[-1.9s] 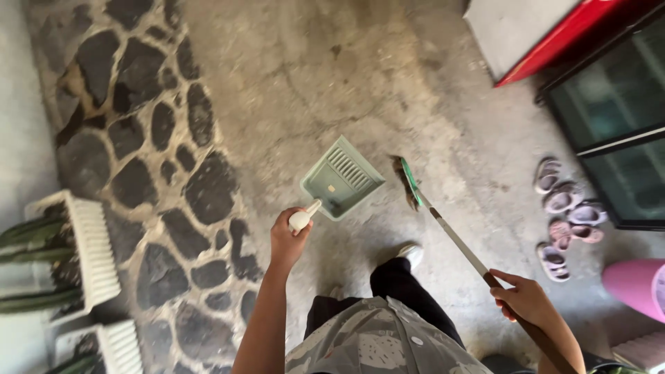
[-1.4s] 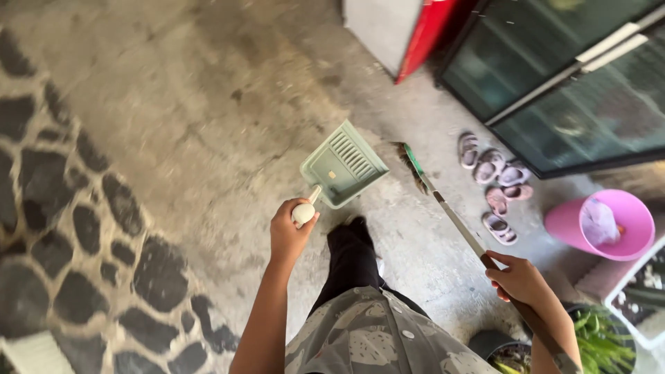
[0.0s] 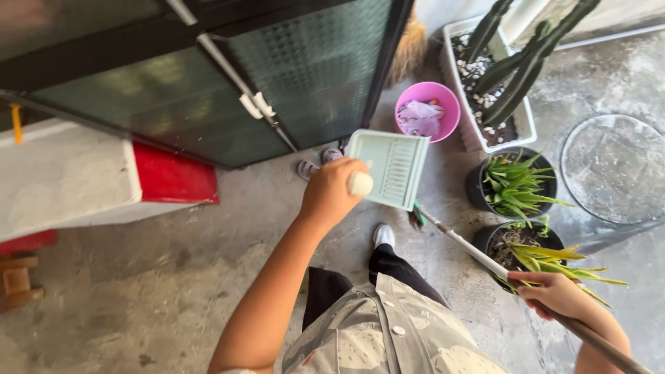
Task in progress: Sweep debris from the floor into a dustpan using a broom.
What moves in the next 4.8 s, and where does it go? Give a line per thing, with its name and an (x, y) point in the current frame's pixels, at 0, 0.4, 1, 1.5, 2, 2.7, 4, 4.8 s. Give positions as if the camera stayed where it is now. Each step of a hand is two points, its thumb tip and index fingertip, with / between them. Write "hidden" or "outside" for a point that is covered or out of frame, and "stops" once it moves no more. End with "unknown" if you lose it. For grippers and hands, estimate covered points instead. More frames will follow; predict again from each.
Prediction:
pale green long-handled dustpan: (389, 169) (436, 104) (429, 98) (415, 81) (425, 85) (423, 104) (400, 173) (270, 289)
broom with green head: (473, 251) (485, 242) (480, 241) (469, 241) (470, 245) (468, 247) (439, 246) (380, 249)
left hand: (361, 187)/(365, 175) (415, 109)/(421, 98) (424, 84)/(433, 71) (403, 161)/(404, 161) (397, 197)/(397, 196) (396, 205)/(397, 204) (388, 257)/(382, 244) (289, 317)/(276, 310)
right hand: (519, 289)/(508, 277) (533, 284)/(522, 274) (503, 277)/(494, 266) (488, 275)/(478, 266) (484, 276)/(475, 269) (478, 275)/(476, 261) (457, 279)/(452, 271) (403, 283)/(395, 265)

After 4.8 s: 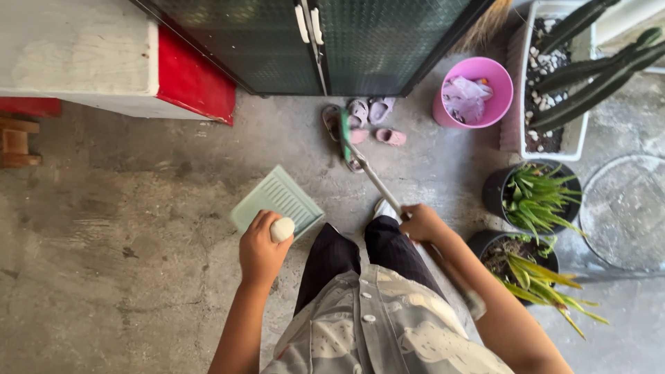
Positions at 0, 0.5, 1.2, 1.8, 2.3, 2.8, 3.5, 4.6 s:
pale green long-handled dustpan: (276, 203) (318, 190) (315, 220) (384, 238) (348, 232) (363, 218) (358, 221) (337, 231)
broom with green head: (387, 194) (405, 210) (497, 208) (484, 179) (493, 177) (504, 214) (463, 241) (471, 224)
left hand: (292, 231)/(280, 222) (311, 225)/(303, 217) (335, 246)/(328, 240) (377, 260)/(368, 254) (374, 250)/(362, 247) (381, 246)/(370, 241) (370, 252)/(361, 246) (357, 261)/(347, 257)
right hand: (403, 228)/(399, 212) (432, 251)/(425, 226) (549, 251)/(537, 229) (514, 205)/(499, 192) (535, 219)/(523, 196) (529, 258)/(527, 244) (548, 300)/(526, 272) (519, 279)/(502, 249)

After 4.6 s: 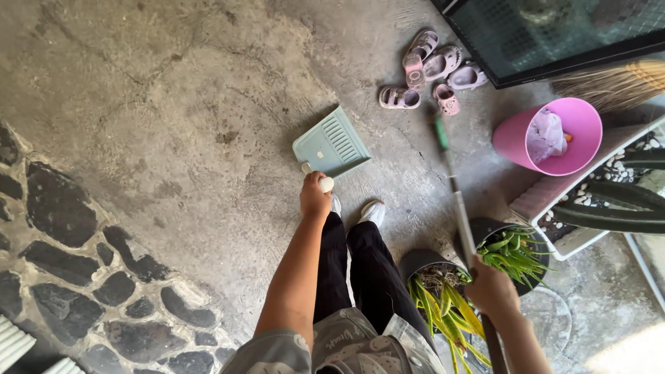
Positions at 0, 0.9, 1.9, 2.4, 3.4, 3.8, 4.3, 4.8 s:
pale green long-handled dustpan: (330, 145) (305, 153) (290, 170) (261, 170) (259, 206) (260, 230) (240, 228) (242, 251)
broom with green head: (462, 220) (403, 164) (355, 202) (404, 134) (336, 166) (314, 188) (271, 181) (248, 208)
left hand: (330, 188)/(324, 177) (308, 187)/(298, 180) (292, 202)/(281, 196) (270, 216)/(258, 213) (282, 245)/(270, 246) (280, 256)/(271, 262) (267, 257)/(259, 265) (272, 266)/(266, 274)
right hand: (473, 286)/(472, 256) (422, 204)/(418, 177) (399, 248)/(387, 221) (417, 169)/(417, 142) (397, 205)/(374, 175) (374, 201)/(345, 184) (336, 187)/(309, 173) (289, 208)/(270, 193)

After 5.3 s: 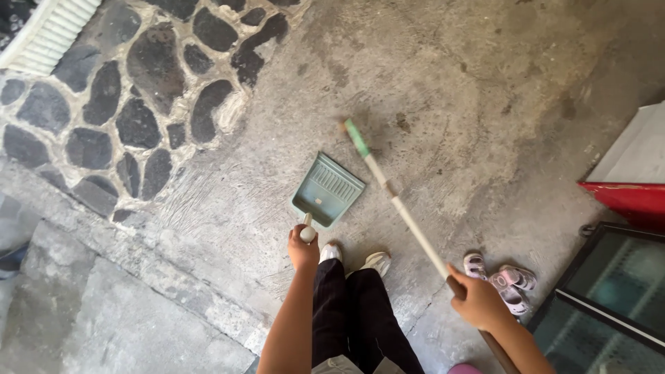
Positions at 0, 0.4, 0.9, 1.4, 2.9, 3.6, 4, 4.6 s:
pale green long-handled dustpan: (326, 191) (312, 196) (308, 196) (290, 203) (245, 232) (235, 270) (230, 273) (240, 255)
broom with green head: (414, 229) (391, 229) (406, 225) (368, 205) (300, 237) (275, 272) (296, 244) (300, 264)
left hand: (316, 234)/(307, 229) (309, 233)/(302, 227) (298, 241)/(288, 236) (293, 238)/(281, 236) (249, 272)/(238, 274) (252, 302)/(240, 300) (244, 310)/(233, 310) (252, 291)/(244, 287)
right hand: (454, 302)/(446, 266) (417, 285)/(414, 260) (444, 291)/(439, 260) (396, 244)/(392, 224) (347, 262)/(331, 240) (313, 293)/(309, 283) (349, 277)/(335, 251) (341, 303)/(336, 280)

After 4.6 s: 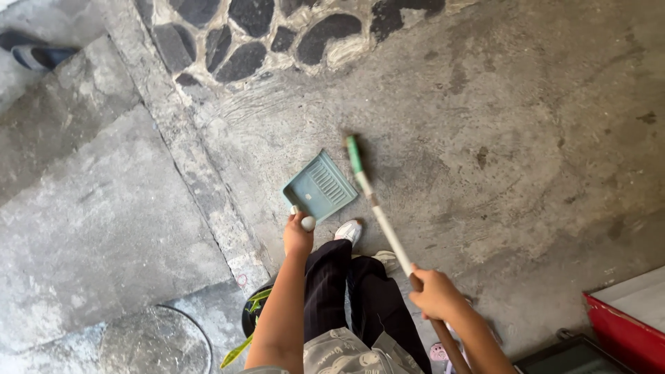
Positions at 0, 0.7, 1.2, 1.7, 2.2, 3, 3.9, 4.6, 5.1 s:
pale green long-handled dustpan: (320, 188) (296, 195) (291, 200) (280, 197) (263, 193) (299, 188) (420, 208) outside outside
broom with green head: (390, 235) (389, 189) (352, 234) (353, 152) (326, 216) (370, 229) (486, 327) outside outside
left hand: (311, 226)/(307, 218) (287, 231)/(276, 227) (287, 226)/(276, 220) (275, 223)/(265, 221) (270, 220)/(257, 216) (302, 225)/(294, 216) (381, 241)/(382, 230) outside outside
right hand: (415, 292)/(413, 269) (414, 236)/(406, 217) (391, 267)/(373, 247) (375, 186)/(373, 173) (368, 243)/(348, 229) (404, 281)/(396, 254) (481, 372)/(490, 348) outside outside

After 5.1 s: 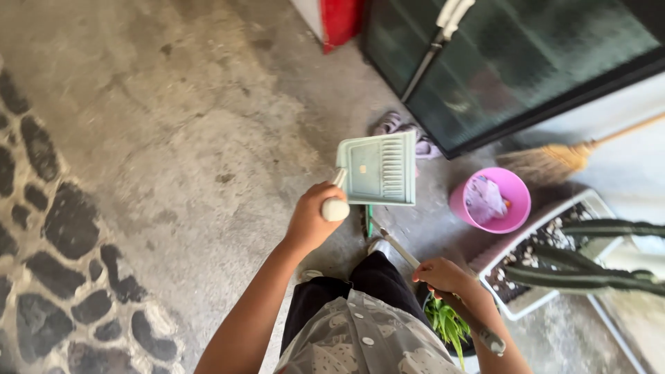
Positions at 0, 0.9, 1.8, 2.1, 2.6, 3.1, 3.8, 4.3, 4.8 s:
pale green long-handled dustpan: (376, 169) (516, 163) (513, 173) (547, 162) (530, 175) (529, 170) (495, 174) (335, 168) (159, 166)
broom with green head: (407, 256) (438, 267) (443, 270) (442, 269) (445, 262) (440, 261) (417, 259) (388, 253) (308, 186)
left hand: (345, 211)/(340, 202) (487, 230)/(493, 232) (430, 257)/(428, 255) (420, 263)/(416, 259) (412, 258)/(409, 255) (410, 258)/(405, 257) (386, 274)/(379, 273) (300, 273)/(300, 275) (187, 211)/(184, 206)
right hand: (418, 277)/(416, 282) (441, 292)/(437, 296) (444, 288)/(441, 292) (443, 288)/(440, 292) (448, 280)/(445, 285) (444, 279)/(440, 284) (424, 274)/(422, 282) (403, 278)/(405, 279) (328, 202)/(327, 207)

